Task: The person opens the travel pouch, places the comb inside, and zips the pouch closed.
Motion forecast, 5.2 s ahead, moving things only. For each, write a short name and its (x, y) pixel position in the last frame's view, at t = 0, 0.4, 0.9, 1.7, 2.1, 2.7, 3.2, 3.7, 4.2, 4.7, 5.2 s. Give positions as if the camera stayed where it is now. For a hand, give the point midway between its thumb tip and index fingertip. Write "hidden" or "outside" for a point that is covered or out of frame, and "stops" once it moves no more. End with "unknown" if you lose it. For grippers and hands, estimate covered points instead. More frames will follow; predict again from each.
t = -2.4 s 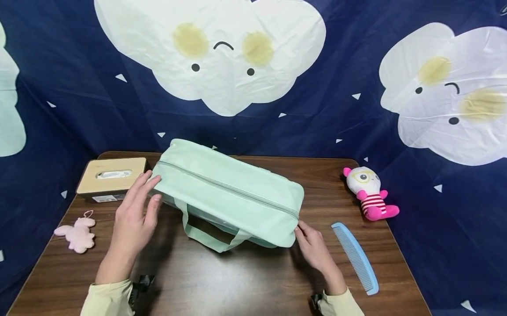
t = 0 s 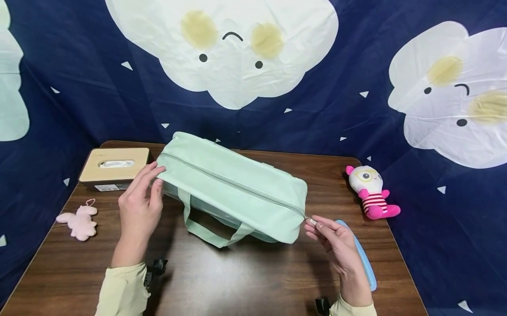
right hand: (309, 222) (309, 220) (305, 217) (287, 209) (279, 206) (268, 199) (262, 196) (266, 199) (259, 193) (246, 188) (234, 182)

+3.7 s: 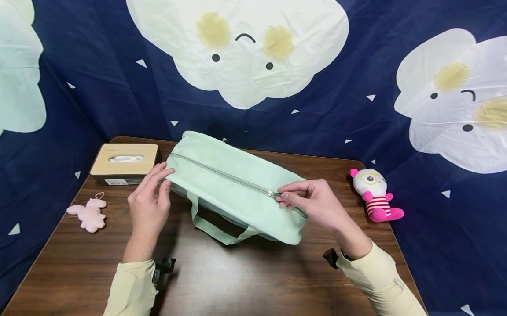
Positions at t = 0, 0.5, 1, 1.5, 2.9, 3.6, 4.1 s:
right hand: (274, 196) (268, 190) (255, 185) (244, 179) (215, 162) (199, 155) (189, 152)

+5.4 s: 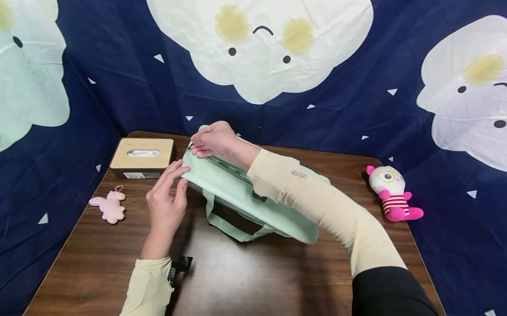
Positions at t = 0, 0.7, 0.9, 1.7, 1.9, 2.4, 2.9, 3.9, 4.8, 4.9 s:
light blue comb: (392, 274) (392, 274) (392, 274) (392, 274) (392, 274) (392, 274) (379, 241) (378, 242) (381, 235) (383, 230)
right hand: (183, 141) (198, 130) (220, 120) (346, 165) (358, 190) (367, 238) (368, 251) stops

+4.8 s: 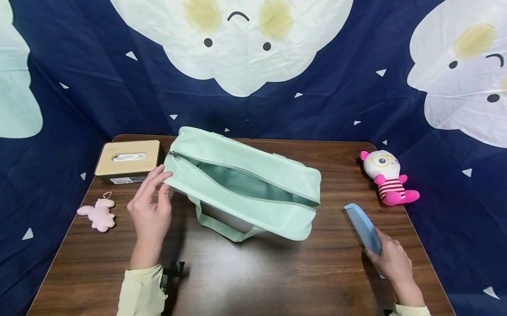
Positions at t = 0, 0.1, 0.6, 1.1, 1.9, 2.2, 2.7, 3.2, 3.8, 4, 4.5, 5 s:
light blue comb: (365, 233) (365, 230) (361, 219) (353, 204) (328, 190) (314, 186) (280, 179) (257, 175) (244, 171) (243, 166) (237, 166) (237, 169)
right hand: (367, 241) (366, 239) (364, 228) (357, 216) (329, 202) (315, 196) (289, 191) (270, 184) (260, 178) (259, 174) (252, 177) (251, 177)

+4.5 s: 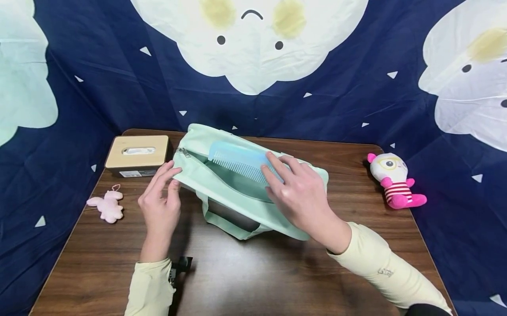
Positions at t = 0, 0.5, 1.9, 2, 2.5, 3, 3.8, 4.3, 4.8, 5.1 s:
light blue comb: (246, 162) (246, 165) (241, 187) stops
right hand: (260, 174) (260, 174) (226, 163) (220, 158) (197, 161) (187, 155) (191, 159) (198, 162) (198, 156) (200, 155)

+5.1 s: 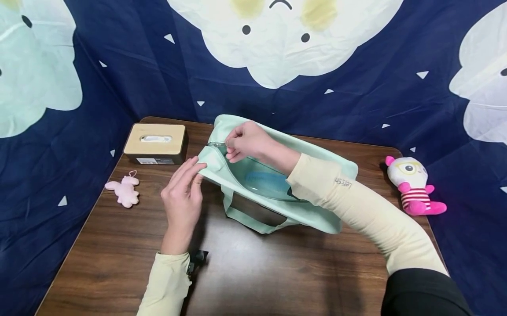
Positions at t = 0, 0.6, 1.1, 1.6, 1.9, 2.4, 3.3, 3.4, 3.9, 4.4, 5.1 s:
right hand: (218, 146) (221, 149) (221, 143) (231, 145) (237, 147) (247, 150) (263, 156) (266, 157) (277, 160) (285, 163) (295, 167)

